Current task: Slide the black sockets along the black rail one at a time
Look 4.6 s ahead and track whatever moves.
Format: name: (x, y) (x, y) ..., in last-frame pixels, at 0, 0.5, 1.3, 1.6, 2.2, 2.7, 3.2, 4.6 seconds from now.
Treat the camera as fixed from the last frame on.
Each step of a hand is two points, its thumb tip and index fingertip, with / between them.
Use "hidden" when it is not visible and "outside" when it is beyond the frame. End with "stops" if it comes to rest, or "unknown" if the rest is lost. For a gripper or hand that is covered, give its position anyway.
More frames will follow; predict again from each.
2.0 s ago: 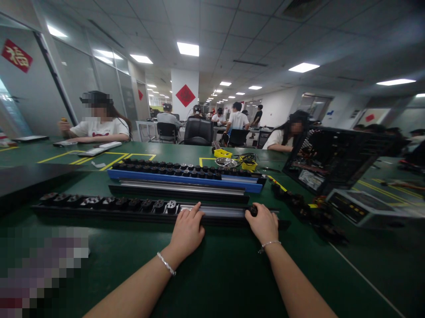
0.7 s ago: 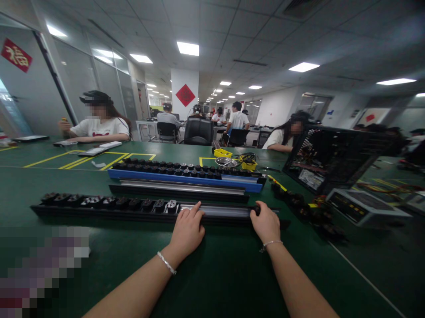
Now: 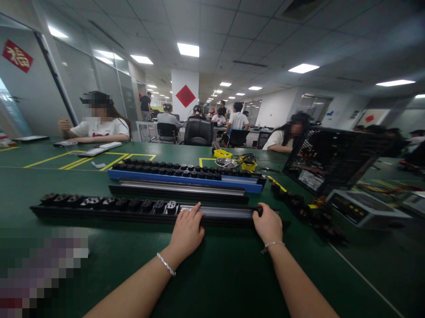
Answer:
right hand: (258, 211)/(258, 205) (258, 211)/(259, 205) (259, 211)/(261, 205) (260, 211)/(262, 205) (261, 211)/(263, 205) (261, 211)/(264, 205) (262, 211)/(265, 205) (265, 212)/(268, 206)

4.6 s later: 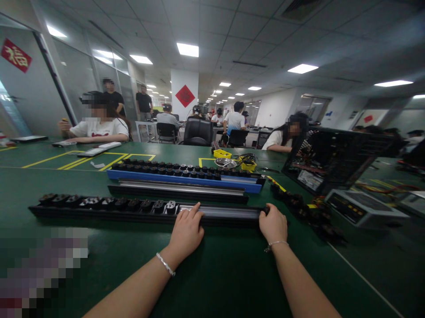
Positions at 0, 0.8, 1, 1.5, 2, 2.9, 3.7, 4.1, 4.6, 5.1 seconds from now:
black round socket: (266, 210) (268, 211) (269, 210) (270, 211) (271, 211) (273, 210) (277, 211) (278, 211) stops
right hand: (265, 212)/(267, 205) (266, 212)/(269, 205) (267, 212)/(270, 206) (268, 212)/(271, 206) (268, 212)/(272, 206) (271, 212)/(274, 207) (274, 212)/(278, 206) (276, 212)/(279, 207) stops

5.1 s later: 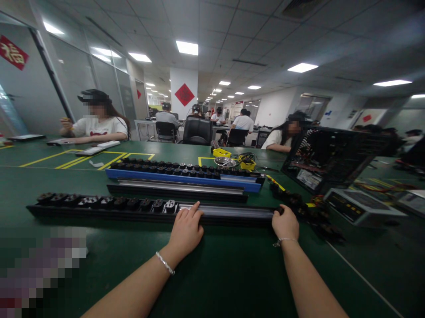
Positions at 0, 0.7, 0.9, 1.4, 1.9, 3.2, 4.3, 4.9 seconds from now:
black round socket: (280, 210) (282, 211) (283, 211) (286, 211) (299, 215) hidden hidden hidden
left hand: (198, 225)/(204, 214) (198, 224)/(204, 214) (198, 225)/(203, 214) (198, 225)/(203, 214) (198, 225)/(203, 214) (191, 211)/(189, 199) (188, 210)/(184, 204) (189, 210)/(186, 204)

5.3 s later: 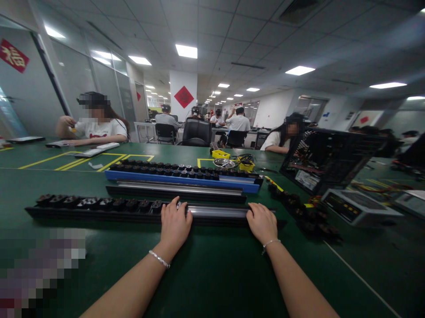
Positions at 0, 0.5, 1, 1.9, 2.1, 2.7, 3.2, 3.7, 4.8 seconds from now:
black round socket: (177, 208) (179, 207) (182, 207) (184, 207) (185, 207) (188, 207) (190, 207) hidden (196, 207)

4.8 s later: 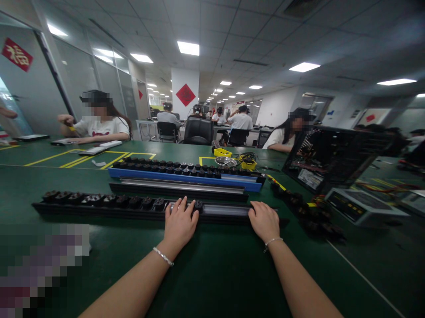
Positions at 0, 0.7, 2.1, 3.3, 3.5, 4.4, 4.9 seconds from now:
black round socket: (198, 205) (200, 206) (204, 206) (210, 207) (210, 207) (214, 209) (217, 209)
left hand: (196, 211)/(195, 201) (201, 213)/(196, 201) (201, 213)/(197, 201) (200, 213)/(198, 202) (200, 213)/(198, 203) (200, 217)/(200, 205) (197, 222)/(201, 208)
right hand: (252, 209)/(251, 203) (237, 211)/(234, 203) (217, 224)/(206, 212) (221, 225)/(211, 213) (222, 224)/(212, 213) (211, 208)/(216, 202) (214, 209)/(219, 202)

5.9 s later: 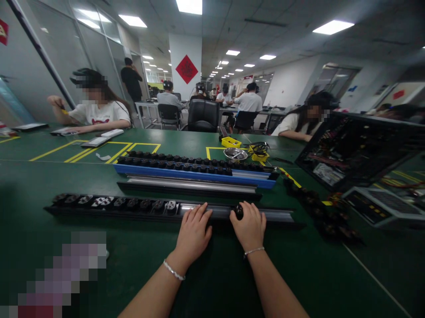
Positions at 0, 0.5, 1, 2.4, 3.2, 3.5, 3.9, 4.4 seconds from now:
black round socket: (239, 211) (243, 211) (245, 210) (250, 211) (252, 211) (254, 212) (256, 211) (258, 212)
right hand: (235, 211)/(240, 204) (239, 211)/(243, 203) (241, 211)/(246, 203) (246, 212)/(249, 203) (249, 212)/(252, 204) (250, 212)/(252, 203) (252, 212)/(255, 202) (253, 212)/(256, 203)

